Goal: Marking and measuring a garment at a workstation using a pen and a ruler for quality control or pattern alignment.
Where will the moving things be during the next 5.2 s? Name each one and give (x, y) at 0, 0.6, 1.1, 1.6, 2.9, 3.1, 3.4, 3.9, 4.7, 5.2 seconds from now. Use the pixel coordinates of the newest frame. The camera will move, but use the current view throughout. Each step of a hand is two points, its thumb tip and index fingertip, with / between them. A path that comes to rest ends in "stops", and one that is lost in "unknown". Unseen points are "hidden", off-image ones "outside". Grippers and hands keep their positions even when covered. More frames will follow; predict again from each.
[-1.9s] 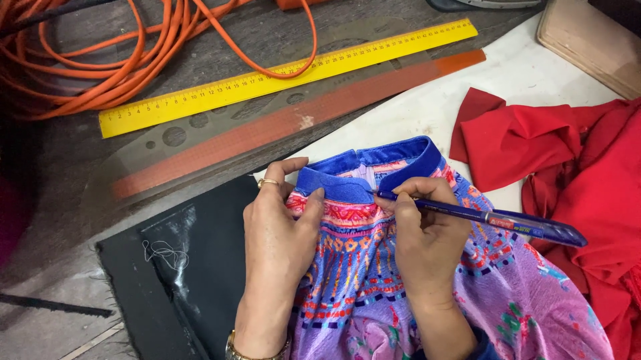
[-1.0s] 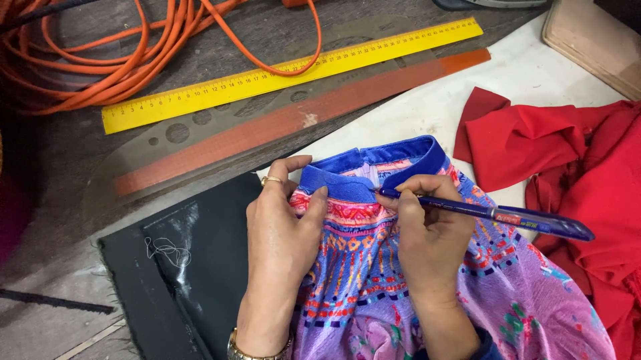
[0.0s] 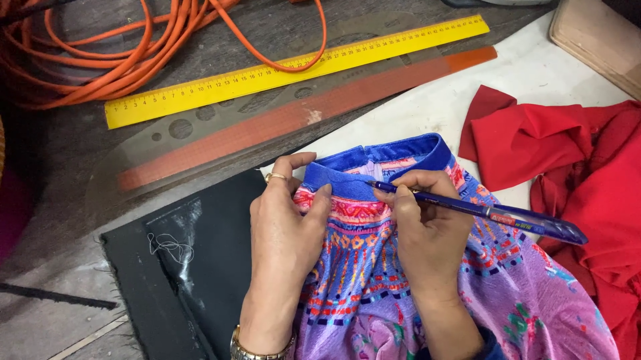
blue ballpoint pen: (479, 210) (475, 211) (469, 209) (458, 209) (450, 203) (446, 203) (443, 201) stops
right hand: (404, 190)/(399, 187) (399, 188)/(395, 186) (393, 189)/(388, 189) (384, 190)/(379, 190) (376, 190)/(373, 187) (373, 188)/(371, 183) (375, 183)/(371, 180) (372, 184)/(369, 180) stops

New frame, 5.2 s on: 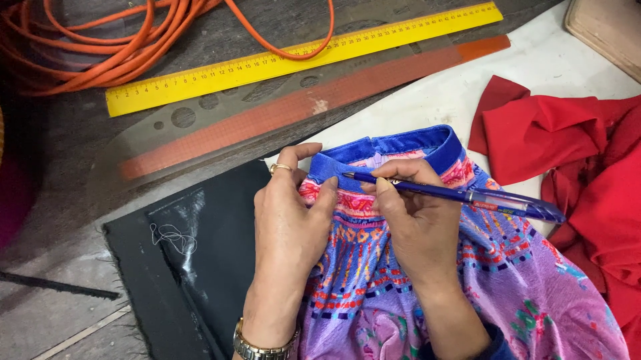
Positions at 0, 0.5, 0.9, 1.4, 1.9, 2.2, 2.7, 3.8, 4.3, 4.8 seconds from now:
blue ballpoint pen: (455, 195) (449, 195) (454, 193) (482, 211) (452, 203) (451, 200) (458, 200) (512, 213) (486, 206) (473, 204)
right hand: (378, 179)/(377, 177) (378, 176)/(375, 172) (380, 178)/(377, 177) (410, 183)/(403, 179) (383, 182)/(379, 178) (381, 182)/(378, 179) (386, 182)/(381, 182) (432, 185)/(423, 184) (412, 187)/(404, 184) (398, 188)/(393, 184)

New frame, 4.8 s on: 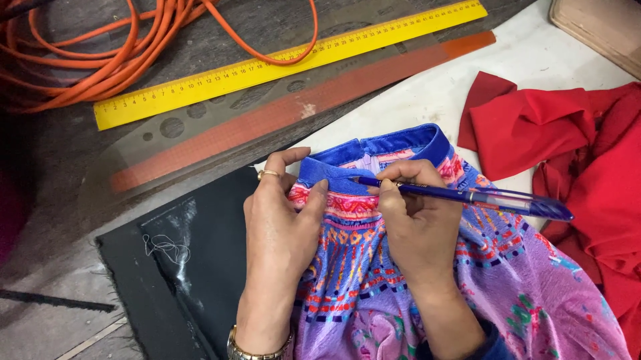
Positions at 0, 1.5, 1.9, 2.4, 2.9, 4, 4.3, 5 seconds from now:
blue ballpoint pen: (461, 195) (435, 189) (521, 203) (505, 169) (488, 159) (496, 164) stops
purple patterned garment with blue collar: (387, 268) (384, 264) (397, 269) (405, 263) stops
left hand: (320, 183)/(314, 156) (319, 180)/(312, 151) (316, 181)/(310, 151) (319, 178)/(310, 146) (313, 182)/(311, 144) stops
right hand: (387, 183)/(382, 180) (366, 176)/(363, 172) (434, 166)/(432, 154) (440, 167)/(452, 145) (434, 147)/(449, 133) (443, 146)/(447, 133) stops

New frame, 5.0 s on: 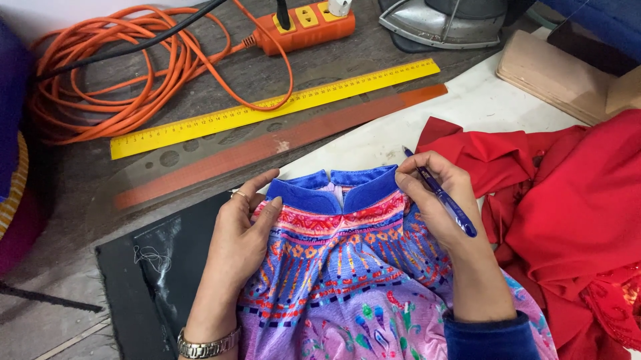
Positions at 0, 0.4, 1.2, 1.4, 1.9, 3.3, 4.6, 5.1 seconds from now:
blue ballpoint pen: (441, 193) (441, 193) (441, 193) (440, 192) (441, 192) (471, 166) (383, 149) (380, 151)
purple patterned garment with blue collar: (361, 275) (361, 274) (362, 274) (361, 274) (362, 273) (361, 276) (343, 262) (343, 261)
right hand: (397, 176)/(399, 166) (396, 177)/(399, 166) (396, 178)/(399, 167) (398, 178)/(399, 166) (397, 176)/(399, 167) (382, 155)/(358, 134) (333, 180)/(336, 183) (331, 183)/(332, 185)

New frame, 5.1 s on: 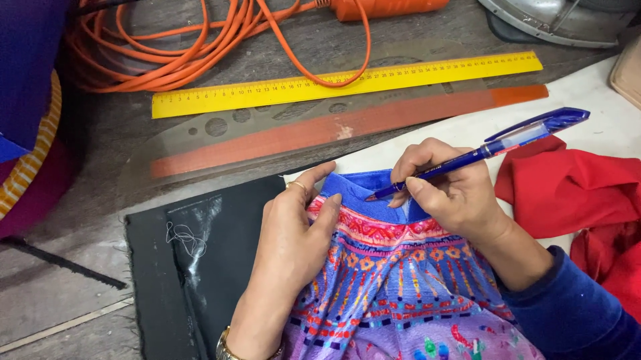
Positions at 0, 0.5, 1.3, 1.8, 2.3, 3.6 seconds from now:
blue ballpoint pen: (479, 154) (477, 154) (470, 156) (470, 157) (475, 155) (452, 168)
purple patterned garment with blue collar: (404, 278) (403, 279) (404, 278) (405, 277) (404, 277) (394, 289)
right hand: (405, 182)/(402, 185) (405, 183)/(403, 184) (402, 177)/(397, 174) (402, 176)/(395, 170) (405, 172)/(401, 166) (420, 139)/(405, 132)

